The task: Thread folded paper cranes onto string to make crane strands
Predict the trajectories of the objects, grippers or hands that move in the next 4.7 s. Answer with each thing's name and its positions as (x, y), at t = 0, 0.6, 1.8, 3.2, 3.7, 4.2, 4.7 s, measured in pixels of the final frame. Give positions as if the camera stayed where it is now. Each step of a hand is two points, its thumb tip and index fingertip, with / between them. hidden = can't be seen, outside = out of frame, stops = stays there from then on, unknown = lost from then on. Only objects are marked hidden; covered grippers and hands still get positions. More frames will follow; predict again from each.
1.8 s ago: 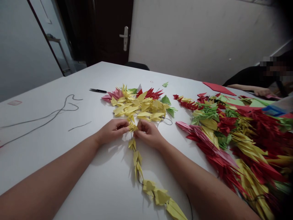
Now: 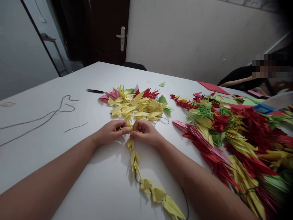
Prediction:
left hand: (131, 130)/(126, 133) (130, 127)/(125, 132) (131, 134)/(122, 133) (123, 129)/(117, 133) (124, 129)/(117, 134) (120, 124)/(114, 129) (128, 145)/(125, 143)
right hand: (130, 133)/(135, 132) (130, 127)/(134, 130) (132, 133)/(133, 125) (130, 131)/(136, 136) (126, 142)/(126, 142) (130, 133)/(134, 137) (134, 139)/(137, 140)

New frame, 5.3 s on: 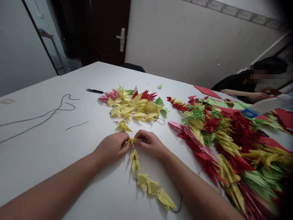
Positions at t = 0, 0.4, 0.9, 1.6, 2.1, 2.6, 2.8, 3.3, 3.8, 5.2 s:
strand of yellow paper cranes: (134, 155) (134, 152) (134, 153) (134, 154) (133, 153) (133, 152) (132, 149) (130, 147) (130, 149) (133, 143)
left hand: (129, 143)/(124, 146) (132, 140)/(128, 146) (132, 142)/(131, 148) (131, 145)/(132, 149) (131, 140)/(128, 145) (132, 142)/(128, 146) (129, 136)/(123, 143) (125, 134)/(121, 139) (124, 132)/(121, 135) (131, 142)/(127, 147)
right hand: (134, 142)/(136, 142) (135, 144)/(138, 143) (136, 148)/(139, 143) (134, 148)/(139, 144) (136, 145)/(138, 142) (135, 146)/(138, 141) (135, 139)/(136, 135) (130, 148)/(133, 146) (135, 149)/(136, 150) (137, 144)/(138, 138)

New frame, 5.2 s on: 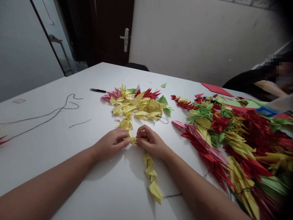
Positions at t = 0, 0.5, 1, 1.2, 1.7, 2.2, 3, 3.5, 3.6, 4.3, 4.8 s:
strand of yellow paper cranes: (133, 141) (131, 137) stops
left hand: (132, 140)/(128, 145) (128, 135)/(126, 140) (128, 135)/(126, 140) (130, 136)/(128, 142) (131, 136)/(129, 139) (131, 137)/(126, 139) (132, 139)/(127, 140) (132, 137)/(125, 139) (133, 138)/(125, 140) (132, 137)/(125, 138) (133, 140)/(125, 140)
right hand: (138, 142)/(138, 136) (138, 136)/(137, 137) (139, 136)/(140, 136) (135, 140)/(138, 136) (137, 142)/(135, 144) (130, 140)/(137, 142) (132, 140)/(137, 143) (133, 138)/(139, 136) (133, 138)/(140, 136) (134, 140)/(138, 133) (134, 139)/(138, 134)

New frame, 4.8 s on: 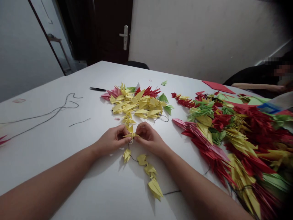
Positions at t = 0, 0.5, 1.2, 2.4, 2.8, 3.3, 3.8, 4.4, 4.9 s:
left hand: (132, 138)/(125, 138) (129, 134)/(123, 136) (126, 129)/(121, 132) (130, 139)/(128, 142) (129, 137)/(126, 141) (133, 136)/(128, 140) (132, 137)/(125, 140) stops
right hand: (134, 137)/(138, 132) (126, 163)/(123, 150) (135, 149)/(131, 147) (137, 140)/(140, 138) (136, 137)/(139, 139) (134, 135)/(137, 138) (134, 137)/(137, 140) (134, 135)/(137, 140) (133, 140)/(137, 141)

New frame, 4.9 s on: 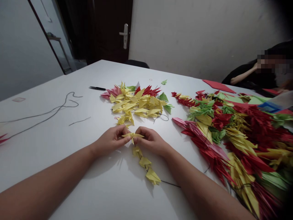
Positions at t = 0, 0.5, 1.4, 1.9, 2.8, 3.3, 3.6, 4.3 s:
left hand: (132, 137)/(124, 139) (129, 135)/(123, 138) (125, 132)/(121, 133) (132, 137)/(128, 141) (133, 139)/(125, 143) (133, 138)/(127, 142) (133, 137)/(126, 141) (132, 135)/(126, 140)
right hand: (133, 139)/(137, 140) (135, 151)/(141, 144) (138, 143)/(140, 143) (136, 140)/(138, 137) (133, 143)/(139, 139) (135, 142)/(139, 138) (133, 142)/(138, 137) (134, 136)/(138, 133)

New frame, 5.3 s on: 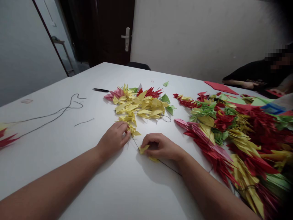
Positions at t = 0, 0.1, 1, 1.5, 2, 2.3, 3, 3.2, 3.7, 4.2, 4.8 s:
strand of yellow paper cranes: (133, 131) (133, 131) (134, 134) (138, 140) (137, 137) (136, 133) (136, 135) stops
left hand: (130, 131)/(127, 134) (130, 130)/(128, 134) (128, 135)/(127, 137) (142, 153)/(133, 143) (133, 136)/(132, 137) (131, 131)/(130, 135) (135, 133)/(131, 137) (135, 135)/(130, 138) (134, 135)/(129, 140) stops
right hand: (145, 154)/(143, 149) (145, 155)/(142, 150) (140, 142)/(140, 140) (137, 143)/(137, 141) (137, 143)/(138, 131) (139, 136)/(139, 128) (141, 137)/(140, 137) (137, 138)/(140, 138) (136, 138)/(141, 138) (137, 141)/(142, 139) (138, 142)/(143, 140)

